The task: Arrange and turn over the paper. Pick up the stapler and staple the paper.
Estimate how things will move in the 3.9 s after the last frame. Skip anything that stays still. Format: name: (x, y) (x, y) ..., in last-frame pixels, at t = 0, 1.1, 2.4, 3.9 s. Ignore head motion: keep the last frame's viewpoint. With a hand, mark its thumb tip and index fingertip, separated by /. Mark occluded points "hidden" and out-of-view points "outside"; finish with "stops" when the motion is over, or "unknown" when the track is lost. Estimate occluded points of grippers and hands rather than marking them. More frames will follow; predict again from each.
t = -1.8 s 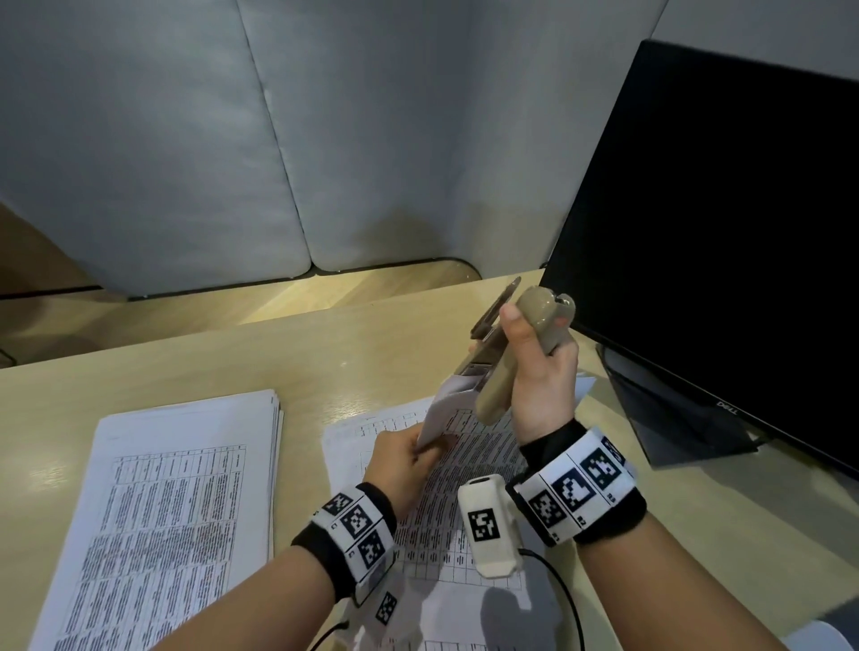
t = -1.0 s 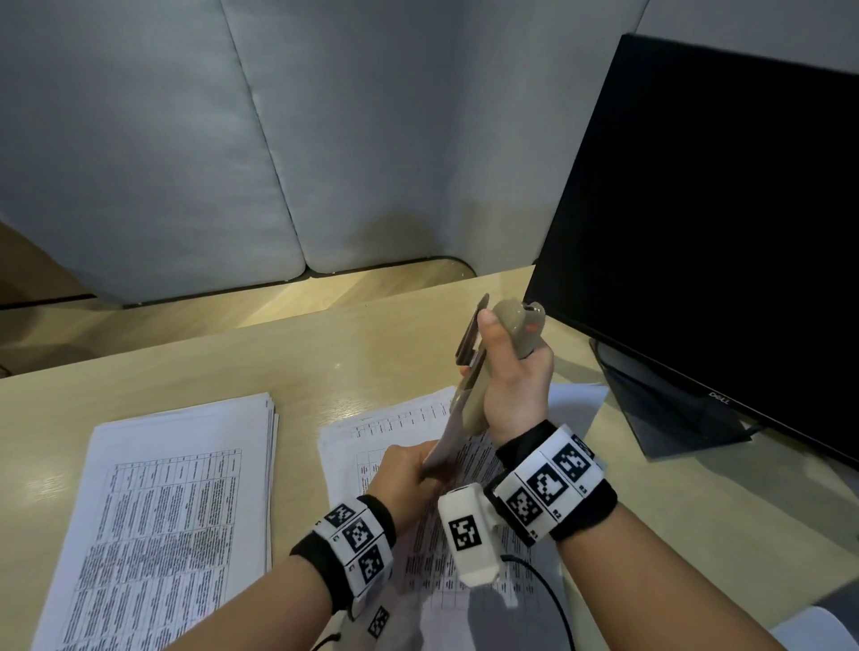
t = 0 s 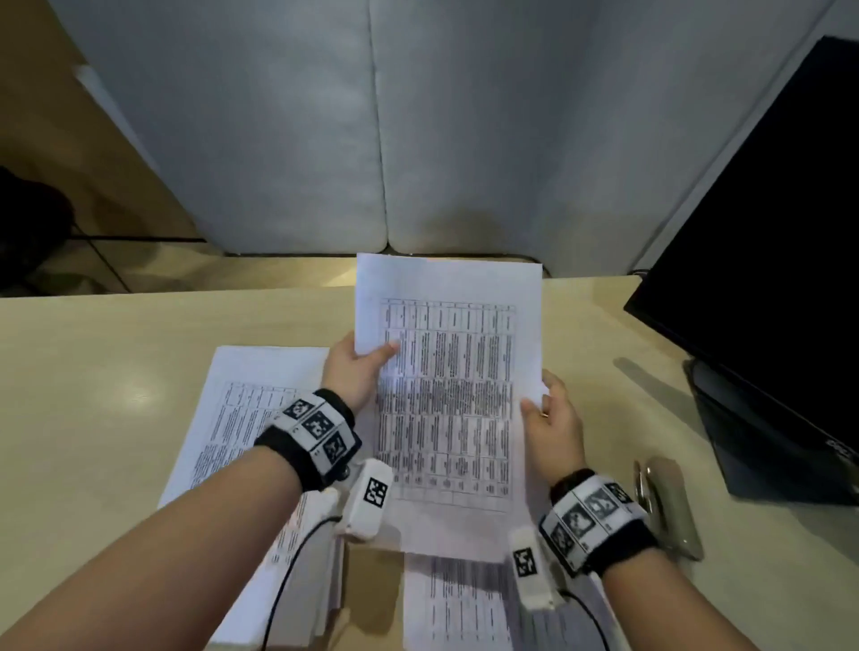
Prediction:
beige stapler: (668, 506) (668, 506) (655, 486) (546, 451)
set of printed sheets: (447, 400) (257, 466) stops
set of printed sheets: (463, 597) (472, 514) (545, 530) (561, 518)
left hand: (396, 339)/(388, 331) (420, 432)/(413, 391) (505, 432)/(489, 444) (517, 439)/(495, 448)
right hand: (521, 399)/(529, 367) (510, 460)/(559, 435) (647, 474)/(671, 488) (507, 447)/(533, 448)

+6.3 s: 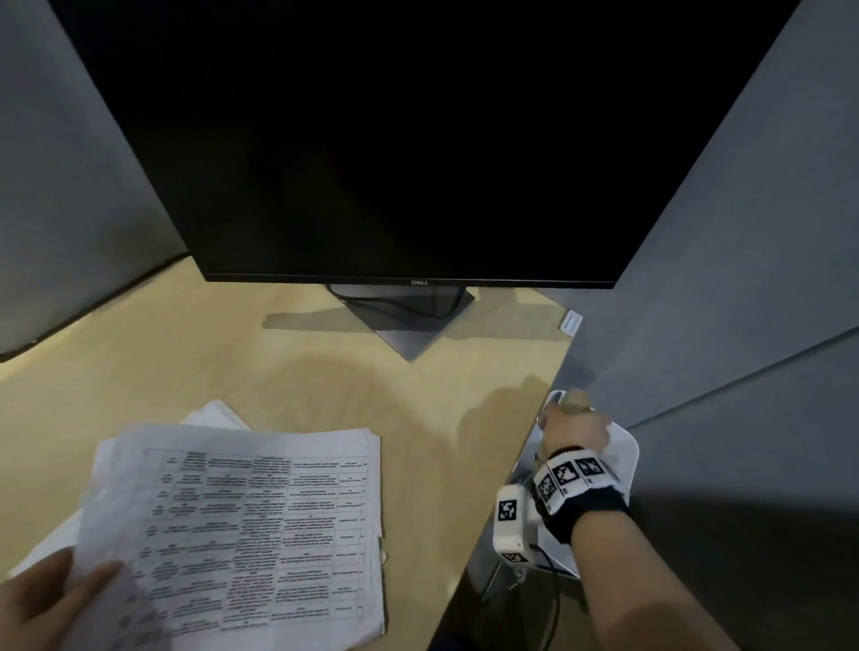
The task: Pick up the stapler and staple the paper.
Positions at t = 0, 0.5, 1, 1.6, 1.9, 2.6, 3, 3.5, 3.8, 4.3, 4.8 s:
set of printed sheets: hidden (227, 544) (193, 560) (203, 581) (189, 574) (123, 546) outside outside (59, 557) (112, 522) (198, 544)

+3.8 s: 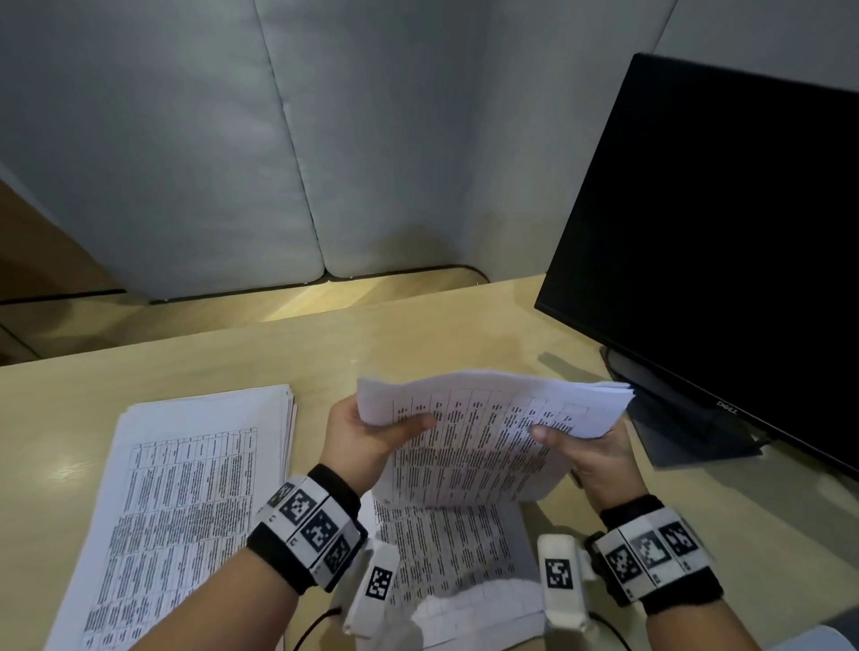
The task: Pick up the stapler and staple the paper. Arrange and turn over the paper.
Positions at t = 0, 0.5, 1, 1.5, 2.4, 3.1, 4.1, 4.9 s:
beige stapler: hidden hidden (584, 453) (600, 351) (518, 387) (578, 471) (608, 486) (608, 486)
set of printed sheets: (476, 446) (488, 443) (481, 491) (502, 502) (511, 527) (459, 498) (220, 519) (241, 507)
set of printed sheets: (450, 553) (450, 553) (450, 553) (450, 553) (450, 553) (450, 553) (450, 553) (439, 503)
left hand: (433, 425)/(416, 396) (442, 401)/(416, 372) (438, 432)/(421, 454) (470, 448)/(465, 466) (473, 487)/(470, 493) (408, 449)/(404, 464) (168, 481)/(122, 472) (393, 424)/(381, 391)
right hand: (529, 434)/(539, 399) (535, 402)/(544, 378) (576, 462)/(595, 457) (590, 329)/(605, 322) (502, 356)/(502, 368) (564, 440)/(595, 438) (278, 520)/(302, 463) (490, 455)/(535, 435)

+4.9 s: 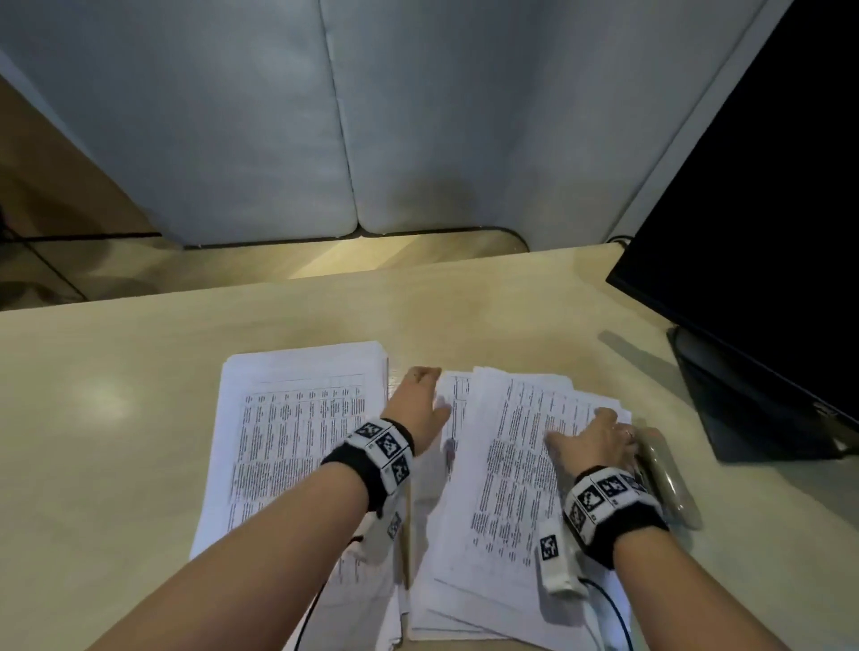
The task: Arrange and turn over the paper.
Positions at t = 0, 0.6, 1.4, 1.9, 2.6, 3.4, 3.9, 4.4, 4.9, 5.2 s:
beige stapler: (666, 477) (666, 477) (642, 452) (575, 432) (557, 444) (570, 458) (606, 477) outside outside (784, 507)
set of printed sheets: (510, 490) (565, 484) (628, 530) (621, 552) (635, 562) (649, 544) (595, 558) (632, 554) (692, 578) (688, 572)
left hand: (447, 396)/(434, 360) (500, 431)/(493, 416) (510, 428)/(503, 433) (509, 417)/(506, 426) (516, 433)/(509, 447) (516, 439)/(499, 452) (486, 451)/(484, 451) (463, 445)/(469, 446) (495, 453)/(490, 449) (489, 437)/(511, 407)
right hand: (544, 435)/(593, 418) (549, 438)/(618, 404) (634, 456)/(658, 453) (540, 446)/(561, 421) (512, 435)/(543, 427) (510, 438)/(539, 439) (538, 432)/(543, 443) outside outside (705, 470)/(719, 472)

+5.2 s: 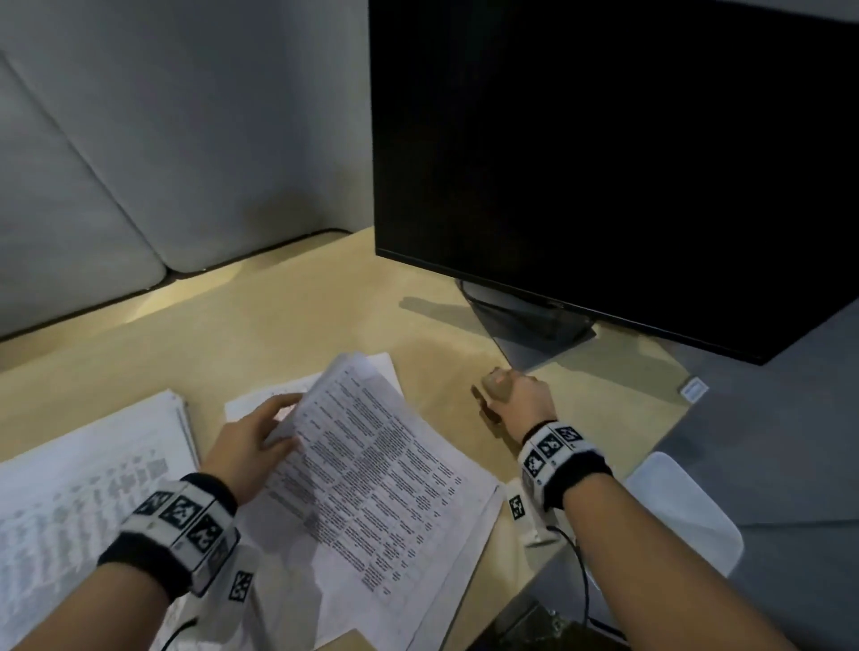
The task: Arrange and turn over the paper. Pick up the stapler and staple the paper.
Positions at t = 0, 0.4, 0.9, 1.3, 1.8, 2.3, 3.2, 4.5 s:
beige stapler: (494, 395) (455, 403) (379, 418) stops
set of printed sheets: (376, 490) (365, 485) (353, 491) (327, 366) (317, 366) (318, 361) (344, 433) (343, 451)
left hand: (298, 439)/(309, 402) (296, 427)/(309, 374) (282, 426)/(298, 368) (248, 363)/(180, 328) (250, 372)/(240, 351) (266, 373)/(236, 342) (321, 415)/(319, 414) (292, 372)/(286, 414)
right hand: (491, 386)/(506, 382) (422, 379)/(434, 359) (380, 409)/(374, 377) (388, 338)/(385, 314) (365, 361)/(371, 332) (346, 357)/(383, 327) (302, 363)/(316, 360) (336, 375)/(329, 372)

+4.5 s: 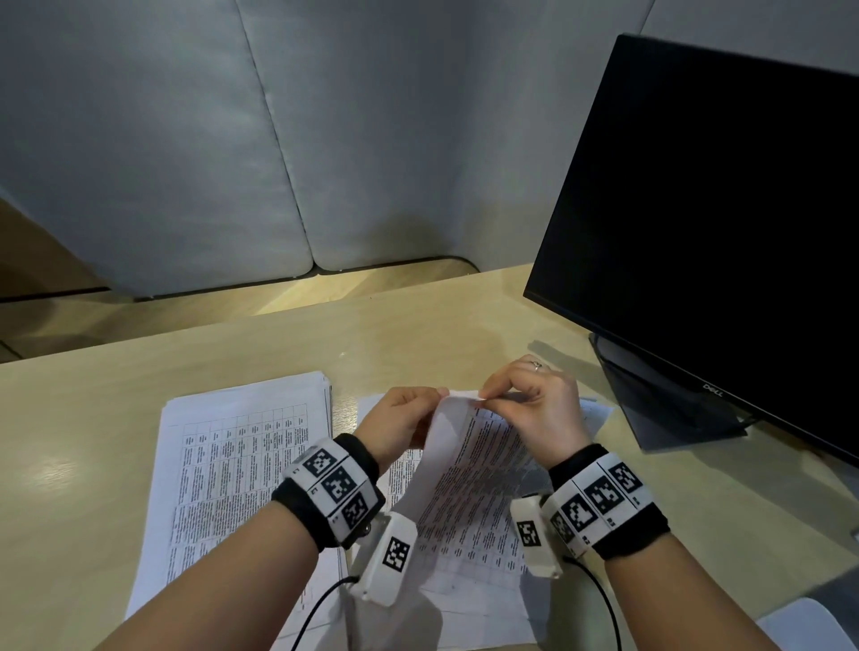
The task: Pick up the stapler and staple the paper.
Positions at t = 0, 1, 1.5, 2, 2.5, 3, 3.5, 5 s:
set of printed sheets: (476, 477) (474, 475) (462, 476) (453, 482) (450, 472) (469, 494) (486, 368) (484, 404)
left hand: (443, 388)/(437, 426) (432, 406)/(439, 418) (416, 414)/(409, 407) (403, 417)/(398, 428) (398, 411)/(393, 421) (435, 401)/(408, 318) (397, 389)/(399, 384) (439, 369)/(440, 362)
right hand: (482, 403)/(481, 399) (497, 387)/(540, 335) (502, 433)/(503, 425) (517, 433)/(517, 393) (496, 434)/(492, 427) (486, 417)/(479, 423) (504, 395)/(587, 386) (463, 393)/(449, 372)

